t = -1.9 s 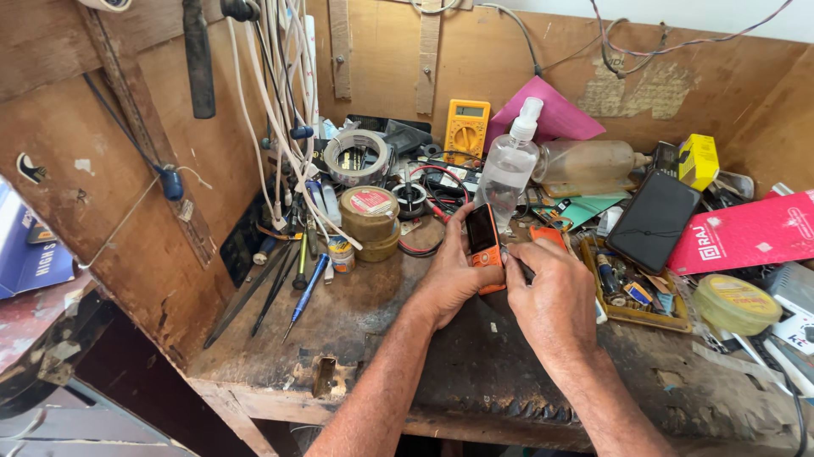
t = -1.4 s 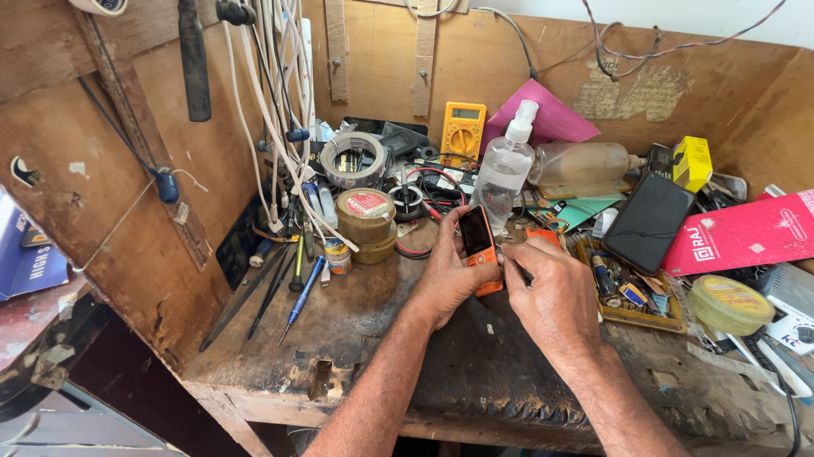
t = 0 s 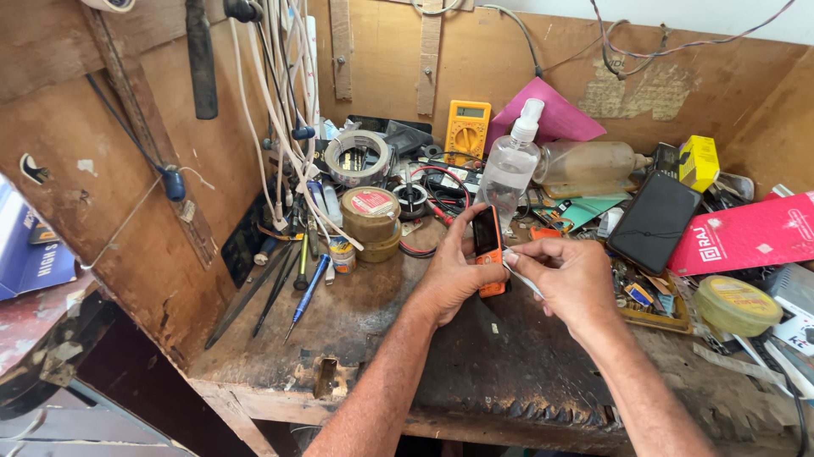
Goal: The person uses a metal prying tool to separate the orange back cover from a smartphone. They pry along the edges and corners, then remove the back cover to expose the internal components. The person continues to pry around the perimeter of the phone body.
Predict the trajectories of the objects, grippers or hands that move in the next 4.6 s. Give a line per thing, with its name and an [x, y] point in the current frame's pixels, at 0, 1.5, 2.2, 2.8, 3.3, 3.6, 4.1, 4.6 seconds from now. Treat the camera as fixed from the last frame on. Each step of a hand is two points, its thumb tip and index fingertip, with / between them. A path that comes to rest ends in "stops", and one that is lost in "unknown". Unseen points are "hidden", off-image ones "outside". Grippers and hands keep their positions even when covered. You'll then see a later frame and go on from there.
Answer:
right hand: [510, 259]/[514, 257] [510, 244]/[512, 243] [509, 248]/[510, 239] [513, 241]/[514, 239] [512, 238]/[513, 239] [512, 238]/[512, 231] [514, 262]/[516, 255] [513, 241]/[513, 239]

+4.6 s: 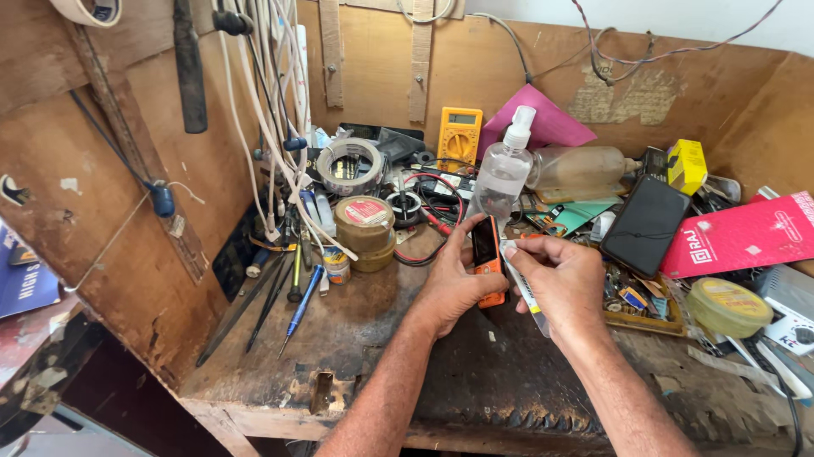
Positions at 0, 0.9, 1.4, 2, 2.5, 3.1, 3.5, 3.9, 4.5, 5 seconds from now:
left hand: [505, 282]/[481, 217] [503, 283]/[481, 220] [505, 285]/[483, 219] [507, 290]/[487, 223] [502, 281]/[479, 220] [488, 260]/[461, 208] [501, 256]/[470, 214] [504, 257]/[477, 213] [500, 259]/[481, 213] [504, 264]/[487, 221]
right hand: [509, 249]/[508, 247] [505, 253]/[509, 250] [508, 246]/[512, 248] [510, 253]/[512, 249] [517, 273]/[526, 266] [499, 272]/[489, 259] [500, 276]/[490, 259] [504, 272]/[491, 259] [506, 273]/[489, 261] [510, 275]/[501, 262]

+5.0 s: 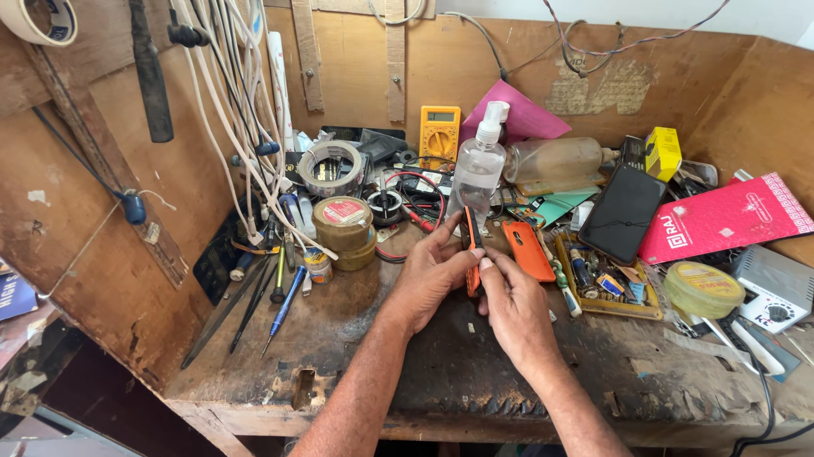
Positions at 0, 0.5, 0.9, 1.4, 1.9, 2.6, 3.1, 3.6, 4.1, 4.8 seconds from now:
right hand: [484, 264]/[477, 252] [485, 263]/[482, 253] [486, 265]/[482, 257] [487, 269]/[482, 259] [486, 269]/[482, 262] [488, 270]/[483, 265] [499, 260]/[502, 267] [511, 289]/[526, 261] [522, 284]/[527, 254] [530, 288]/[523, 262]

